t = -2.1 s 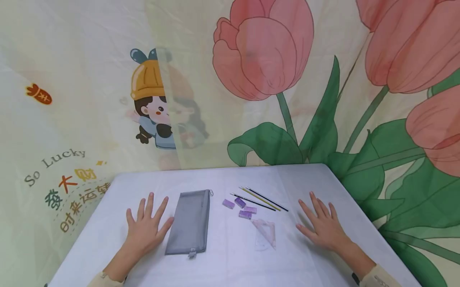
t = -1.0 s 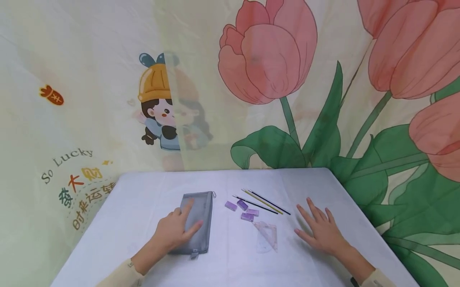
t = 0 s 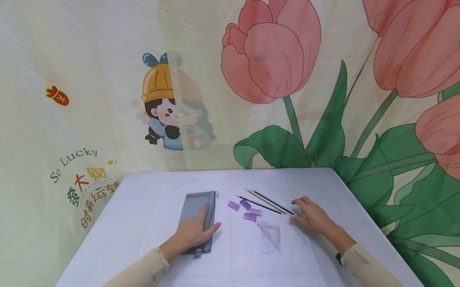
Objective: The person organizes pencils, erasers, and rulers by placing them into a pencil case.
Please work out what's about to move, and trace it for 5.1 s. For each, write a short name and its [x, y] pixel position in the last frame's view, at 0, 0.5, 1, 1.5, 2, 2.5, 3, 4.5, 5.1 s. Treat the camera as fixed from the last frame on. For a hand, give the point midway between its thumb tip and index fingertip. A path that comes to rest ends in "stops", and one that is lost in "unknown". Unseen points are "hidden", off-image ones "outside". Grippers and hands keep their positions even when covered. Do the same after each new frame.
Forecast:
dark blue pencil: [273, 202] [273, 202] [273, 202] [270, 200] [270, 200] [274, 199] [278, 202] [266, 194] [247, 197]
left hand: [211, 215] [207, 215] [203, 213] [204, 214] [201, 214] [199, 214] [199, 214] stops
right hand: [290, 213] [288, 216] [286, 214] [283, 212] [284, 212] [285, 213] [291, 216] [271, 214] [251, 217]

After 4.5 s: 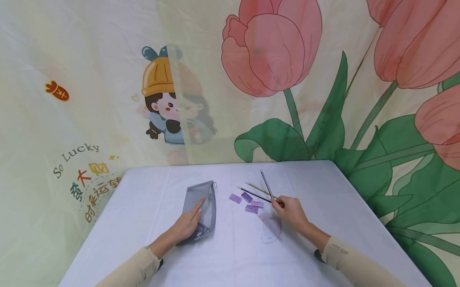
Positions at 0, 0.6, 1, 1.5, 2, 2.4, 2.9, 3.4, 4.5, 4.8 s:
dark blue pencil: [267, 187] [248, 190] [231, 201] [220, 206] [216, 208] [211, 210] [206, 213] [202, 217] stops
right hand: [272, 206] [253, 210] [237, 219] [226, 224] [217, 220] [212, 222] [206, 223] [201, 220] [239, 216] [255, 209]

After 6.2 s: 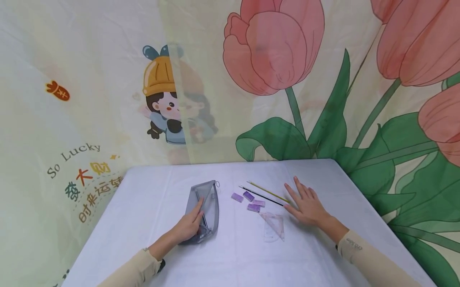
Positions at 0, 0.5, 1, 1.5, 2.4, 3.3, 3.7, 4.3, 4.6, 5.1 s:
yellow pencil: [269, 191] [269, 191] [269, 191] [268, 191] [272, 187] [264, 182] [253, 186] [239, 197] [235, 201] [227, 207]
right hand: [284, 196] [286, 195] [283, 201] [283, 203] [283, 200] [272, 199] [261, 205] [249, 215] [246, 221] [237, 226]

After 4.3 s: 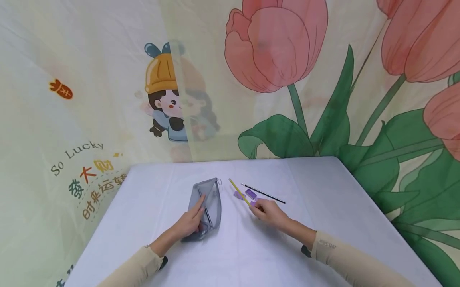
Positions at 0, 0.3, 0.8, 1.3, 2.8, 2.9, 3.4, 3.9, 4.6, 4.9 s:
yellow pencil: [242, 195] [237, 198] [230, 204] [229, 207] [206, 212] stops
right hand: [251, 213] [248, 218] [239, 224] [239, 228] [208, 220] [208, 219] [223, 217] [246, 211] [272, 203] [279, 201]

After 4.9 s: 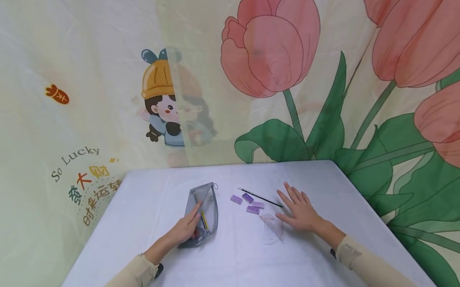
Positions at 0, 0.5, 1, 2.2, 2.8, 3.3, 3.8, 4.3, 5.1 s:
black pencil: [262, 198] [262, 198] [262, 198] [260, 197] [261, 196] [262, 193] [265, 193] [269, 193] [253, 194]
right hand: [276, 204] [281, 202] [279, 199] [273, 208] [273, 207] [274, 207] [276, 207] [279, 206] [263, 209]

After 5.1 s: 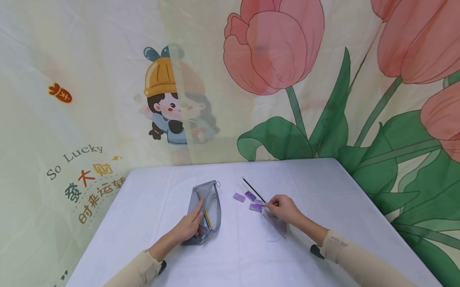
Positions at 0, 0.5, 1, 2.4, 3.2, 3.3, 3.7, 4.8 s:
black pencil: [256, 192] [240, 200] [231, 206] [207, 213] stops
right hand: [266, 208] [253, 216] [243, 223] [209, 223] [231, 223] [237, 221] [253, 211] [276, 192]

